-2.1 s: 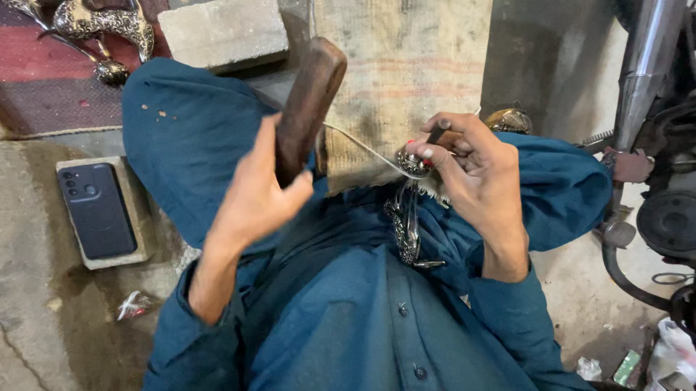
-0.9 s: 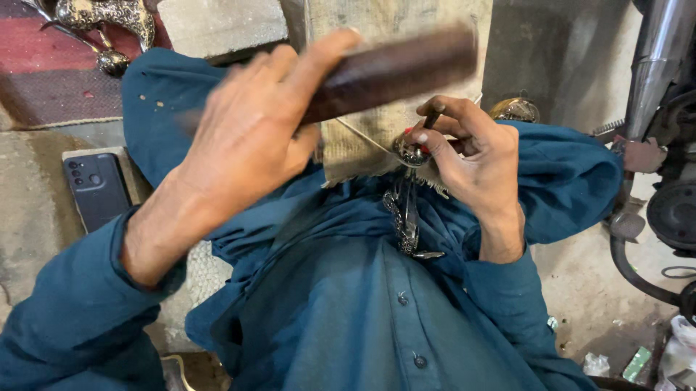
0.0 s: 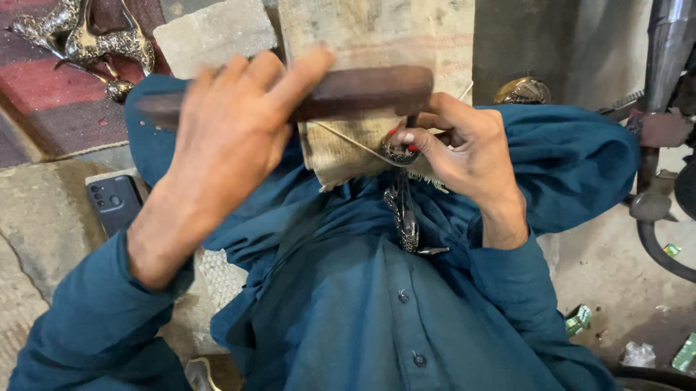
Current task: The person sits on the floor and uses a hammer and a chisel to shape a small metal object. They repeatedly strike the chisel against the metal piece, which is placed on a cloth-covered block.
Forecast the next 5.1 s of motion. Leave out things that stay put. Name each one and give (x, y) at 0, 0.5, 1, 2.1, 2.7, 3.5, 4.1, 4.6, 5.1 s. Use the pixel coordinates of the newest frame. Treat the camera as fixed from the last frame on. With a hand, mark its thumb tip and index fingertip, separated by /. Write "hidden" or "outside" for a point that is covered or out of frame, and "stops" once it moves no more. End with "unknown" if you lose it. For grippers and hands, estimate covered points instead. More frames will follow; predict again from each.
dark wooden mallet stick: (288, 99) (287, 97) (295, 88) (270, 99) (238, 105) (263, 115) (268, 103) (270, 81) (260, 102)
small metal chisel with red band: (410, 128) (404, 129) (394, 128) (373, 134) (384, 122) (372, 134) (369, 134) (368, 130) (362, 133)
left hand: (281, 113)/(326, 51) (273, 116)/(315, 54) (281, 124)/(302, 34) (248, 117)/(275, 51) (243, 150)/(223, 60) (221, 144)/(267, 58) (224, 129)/(276, 46) (245, 132)/(270, 22) (212, 124)/(269, 52)
right hand: (409, 131)/(405, 110) (401, 133)/(400, 114) (393, 136)/(388, 114) (375, 146)/(373, 127) (383, 137)/(374, 111) (365, 149)/(365, 122) (365, 148)/(362, 117) (368, 147)/(360, 117) (366, 146)/(357, 128)

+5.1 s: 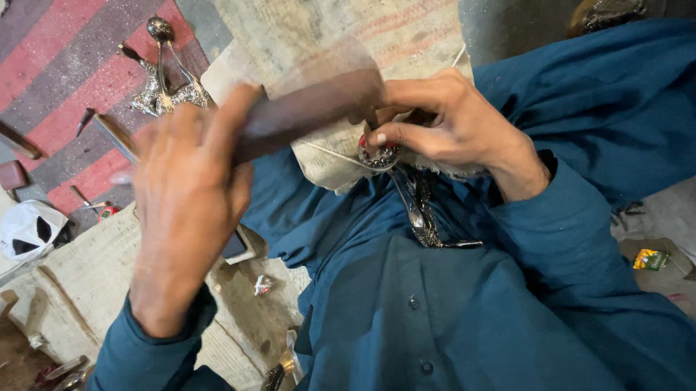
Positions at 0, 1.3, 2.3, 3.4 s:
dark wooden mallet stick: (261, 128) (258, 118) (260, 120) (319, 245)
small metal chisel with red band: (373, 126) (388, 129) (370, 134) (466, 211)
left hand: (232, 156)/(249, 87) (239, 134)/(263, 63) (236, 169)/(231, 78) (326, 260)/(311, 229)
right hand: (379, 139)/(367, 122) (397, 133)/(384, 127) (379, 139)/(353, 126) (452, 225)/(454, 202)

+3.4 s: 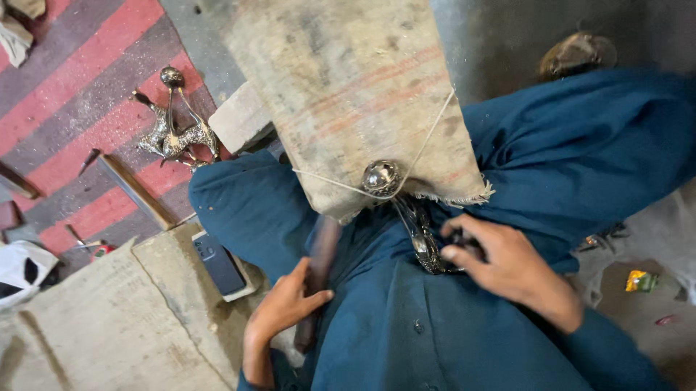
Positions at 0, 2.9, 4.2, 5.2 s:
dark wooden mallet stick: (316, 280) (335, 262) stops
small metal chisel with red band: (461, 239) (601, 326) hidden hidden
engraved metal deer figurine: (188, 139) (110, 145) (660, 378) (596, 327)
left hand: (325, 295)/(309, 263) (91, 97)/(96, 59) outside (315, 54)/(318, 37)
right hand: (449, 253)/(449, 232) (574, 317)/(588, 304) (502, 285)/(517, 275) (461, 193)/(499, 131)

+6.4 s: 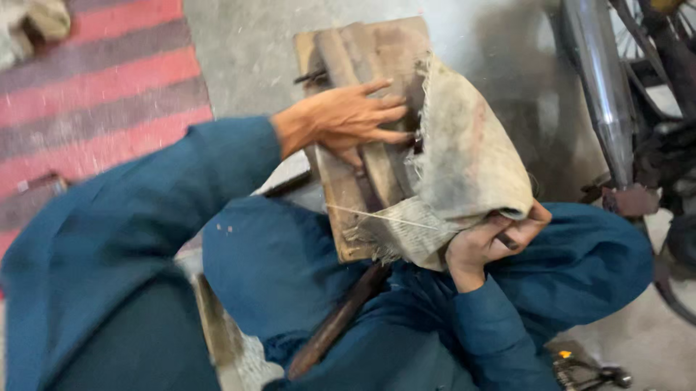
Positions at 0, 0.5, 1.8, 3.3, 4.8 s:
small metal chisel with red band: (507, 240) (513, 223) (476, 213) hidden (424, 96)
frayed beige cloth: (457, 168) (465, 173) (443, 168) (394, 160) (421, 178)
two-piece wooden clamp: (357, 109) (223, 58) (167, 154) stops
white stone block: (285, 174) (285, 174) (245, 87) (353, 88) (362, 121)
left hand: (359, 170)/(415, 135) (264, 74)/(236, 3) (274, 78)/outside (340, 125)/(344, 135) (365, 202)/(368, 171)
right hand: (512, 208)/(515, 199) (517, 191)/(525, 181) (483, 182)/(502, 161) (369, 156)/(353, 109) (401, 95)/(412, 102)

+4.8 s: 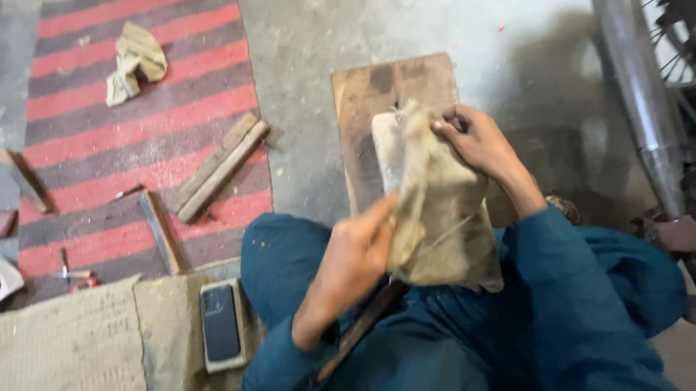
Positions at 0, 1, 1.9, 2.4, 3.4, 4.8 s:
small metal chisel with red band: (457, 123) hidden hidden (471, 228) hidden hidden
frayed beige cloth: (444, 201) (426, 159) (402, 160) (394, 187) (387, 186) (400, 191)
left hand: (390, 222)/(394, 192) (338, 139)/(360, 105) (366, 247)/(374, 226) (357, 234)/(363, 202) (384, 127)/(363, 77) (408, 125)/(393, 96)
right hand: (433, 122)/(445, 128) (531, 99)/(540, 65) (427, 264)/(415, 239) (454, 223)/(470, 211) (575, 241)/(573, 242) (570, 236)/(608, 233)

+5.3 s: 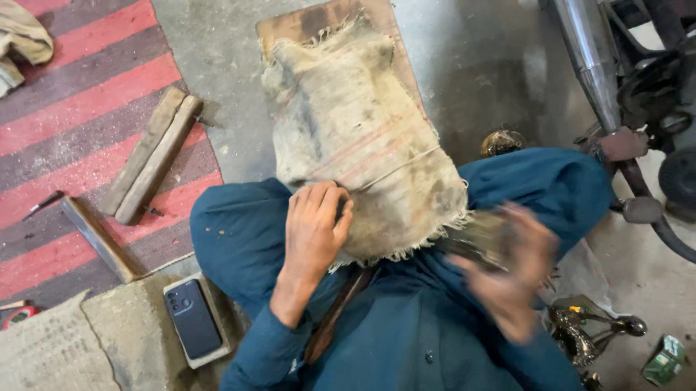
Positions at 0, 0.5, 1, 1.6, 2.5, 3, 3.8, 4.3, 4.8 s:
dark wooden mallet stick: (338, 313) (338, 313) (338, 313) (344, 306) (250, 321) (319, 191) (348, 169) (319, 149) (286, 182)
small metal chisel with red band: hidden hidden hidden (464, 123) (451, 170) (450, 186) (436, 163) (424, 165) (415, 176)
engraved metal cone: (481, 239) (374, 191) (376, 183) (373, 189) stops
thin white string: (394, 171) (367, 158) (380, 196) (380, 196) (380, 196) (388, 197) (385, 192) (375, 179) (367, 185)
left hand: (352, 207)/(344, 197) (333, 160)/(328, 163) (385, 216)/(364, 197) (347, 310)/(328, 301) (240, 352)/(248, 324) (337, 228)/(329, 209) (347, 205)/(333, 176) (335, 186)/(312, 171) (307, 227)/(276, 190)
right hand: (457, 262)/(513, 223) (379, 214)/(397, 150) (405, 205)/(417, 153) (454, 122)/(453, 118) (445, 177)/(444, 162) (449, 190)/(443, 177) (431, 173)/(431, 154) (423, 176)/(420, 156) (409, 186)/(413, 162)

